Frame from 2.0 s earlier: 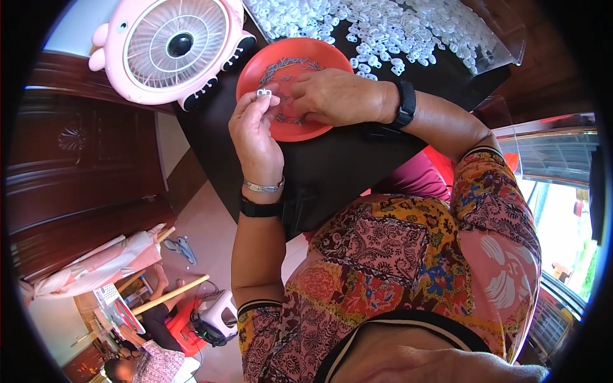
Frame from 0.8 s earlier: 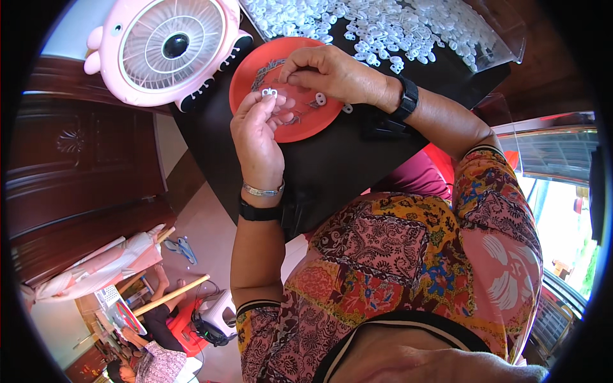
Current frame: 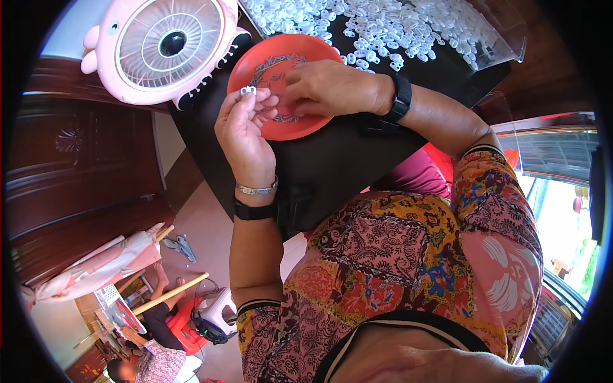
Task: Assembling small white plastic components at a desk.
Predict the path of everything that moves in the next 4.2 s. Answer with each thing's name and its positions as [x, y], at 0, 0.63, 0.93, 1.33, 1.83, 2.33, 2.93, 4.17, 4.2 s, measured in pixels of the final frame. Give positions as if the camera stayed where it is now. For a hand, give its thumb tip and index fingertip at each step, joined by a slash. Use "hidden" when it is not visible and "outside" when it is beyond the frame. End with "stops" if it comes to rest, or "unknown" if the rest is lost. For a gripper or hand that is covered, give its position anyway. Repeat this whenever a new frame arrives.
white plastic two-hole piece: [248, 91] [252, 91] [253, 91] [271, 90] [278, 92] [281, 93] [284, 94] stops
left hand: [246, 95]/[257, 89] [249, 95]/[259, 90] [249, 95]/[261, 92] [265, 97]/[279, 94] [274, 95]/[288, 94] [278, 99]/[293, 96] [280, 100]/[293, 102] [287, 101]/[300, 113] [288, 101]/[300, 113]
right hand: [298, 110]/[289, 101] [316, 113]/[313, 108] [318, 113]/[314, 105] [298, 81]/[286, 79] [292, 77]/[284, 74] [290, 87]/[284, 85] [295, 88]/[300, 88] [290, 89]/[293, 92] [291, 89]/[294, 91]

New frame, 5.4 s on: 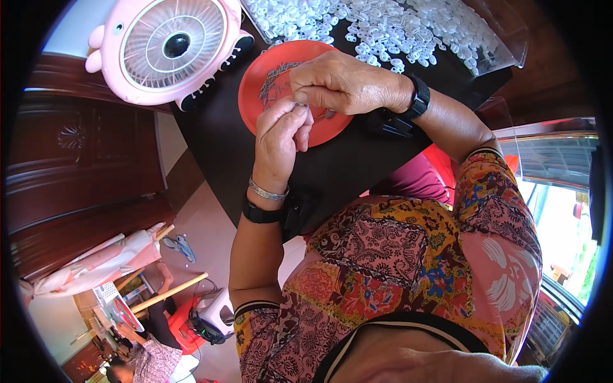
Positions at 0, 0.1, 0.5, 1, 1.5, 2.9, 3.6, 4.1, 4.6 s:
white plastic two-hole piece: [301, 104] [301, 105] [251, 94] [257, 93] [282, 97] [287, 98] stops
white plastic oval cover: [329, 113] [329, 113] [329, 113] [329, 108] [298, 78] [291, 79] [290, 81] [289, 83] [286, 92]
small metal pin: hidden hidden [248, 87] [256, 86] [282, 89] [287, 90] [290, 91] [292, 92] hidden
left hand: [301, 106]/[311, 123] [300, 105]/[310, 122] [254, 95]/[270, 107] [256, 94]/[273, 105] [280, 98]/[298, 109] [282, 101]/[302, 108] unknown
right hand: [300, 98]/[316, 97] [298, 98]/[315, 97] [304, 81]/[306, 76] [336, 106]/[334, 94] [302, 76]/[295, 74] [297, 78]/[293, 77] [297, 81]/[286, 80] [298, 82]/[289, 81] [298, 93]/[287, 89]

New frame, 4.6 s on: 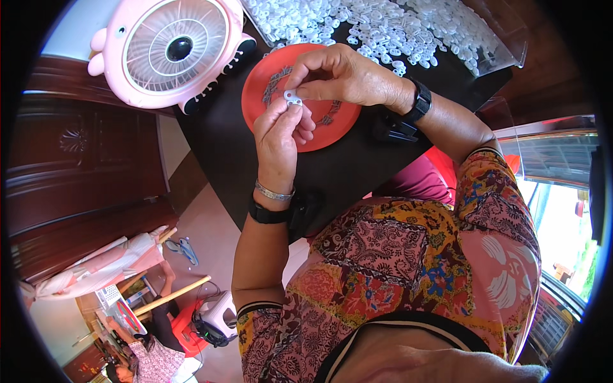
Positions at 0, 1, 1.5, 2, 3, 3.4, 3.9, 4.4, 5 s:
left hand: [294, 105]/[308, 115] [284, 102]/[301, 96] [287, 101]/[302, 98] [282, 102]/[304, 105] [278, 104]/[296, 110] [280, 105]/[295, 115] [279, 103]/[294, 111] [269, 103]/[282, 110] [273, 101]/[291, 110]
right hand: [301, 96]/[290, 92] [302, 109]/[288, 92] [301, 113]/[286, 94] [302, 116]/[291, 101] [300, 121]/[291, 100] [301, 124]/[296, 108] [301, 121]/[291, 102] [301, 120]/[285, 97] [295, 115]/[287, 95]

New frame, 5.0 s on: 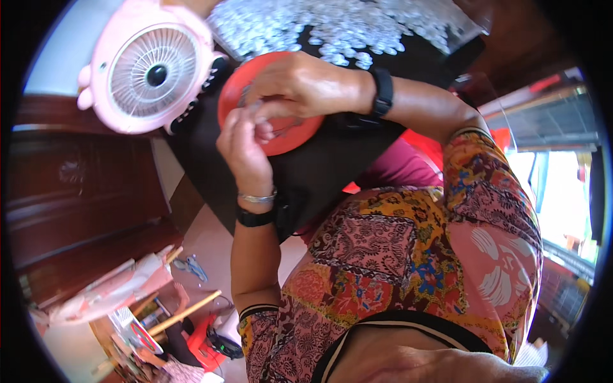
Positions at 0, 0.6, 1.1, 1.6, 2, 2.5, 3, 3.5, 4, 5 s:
white plastic two-hole piece: hidden hidden hidden hidden hidden hidden hidden [250, 93] [246, 101] [237, 108]
left hand: [243, 110]/[262, 116] [224, 105]/[236, 108] [225, 103]/[238, 108] [218, 110]/[228, 113] [202, 130]/[205, 126] [212, 104]/[219, 102] [218, 108]/[226, 108] [246, 101]/[257, 103] [245, 102]/[255, 106] [233, 109]/[244, 112]
right hand: [263, 120]/[254, 103] [445, 78]/[445, 76] [446, 64]/[448, 61] [329, 23]/[328, 18] [283, 60]/[269, 58] [292, 31]/[296, 27] [312, 40]/[312, 35] [261, 90]/[262, 82] [260, 106]/[252, 98] [275, 93]/[270, 89]

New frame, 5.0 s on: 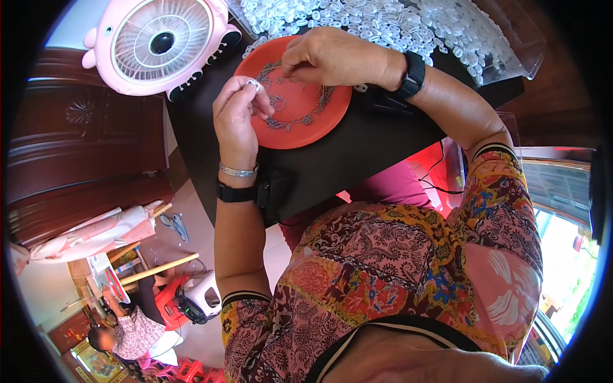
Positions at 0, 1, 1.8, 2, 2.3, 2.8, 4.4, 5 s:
white plastic two-hole piece: [254, 84] [264, 85] [267, 88] [268, 90] [274, 91] [275, 91] [264, 89] [282, 93]
left hand: [249, 85]/[262, 90] [263, 88]/[270, 92] [267, 89]/[274, 95] [268, 92]/[274, 99] [274, 92]/[278, 102] [272, 93]/[277, 101] [261, 91]/[270, 96] [274, 94]/[290, 96]
right hand: [298, 75]/[292, 70] [284, 74]/[276, 71] [276, 77]/[279, 81] [277, 73]/[279, 79] [277, 85]/[281, 88] [280, 81]/[284, 82] [352, 34]/[352, 31] [277, 77]/[267, 74]

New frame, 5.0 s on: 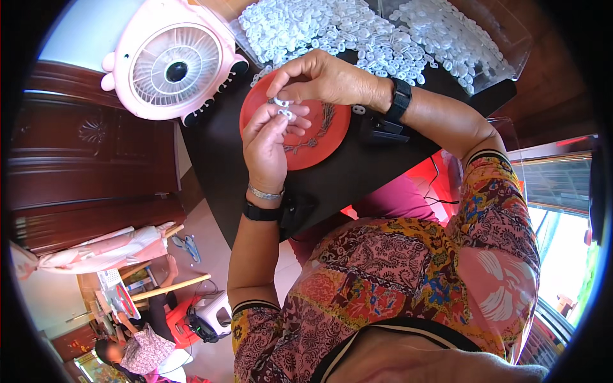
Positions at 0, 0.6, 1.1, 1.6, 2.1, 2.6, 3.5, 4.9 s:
white plastic two-hole piece: [285, 114] [275, 111] [277, 112] [275, 111] [270, 111] [278, 110] [283, 114] [285, 116]
white plastic oval cover: [280, 101] [277, 95] [277, 97] [277, 98] [284, 102] [286, 105] [289, 103] [292, 106]
left hand: [279, 115]/[293, 116] [269, 114]/[280, 115] [274, 113]/[282, 116] [273, 114]/[279, 117] [267, 115]/[277, 116] [273, 114]/[285, 113] [280, 116]/[286, 119] [279, 118]/[288, 123]
right hand: [281, 99]/[271, 96] [281, 95]/[279, 92] [284, 96]/[277, 96] [282, 97]/[277, 95] [287, 99]/[279, 99] [282, 96]/[277, 98] [284, 96]/[278, 98] [286, 99]/[283, 102]

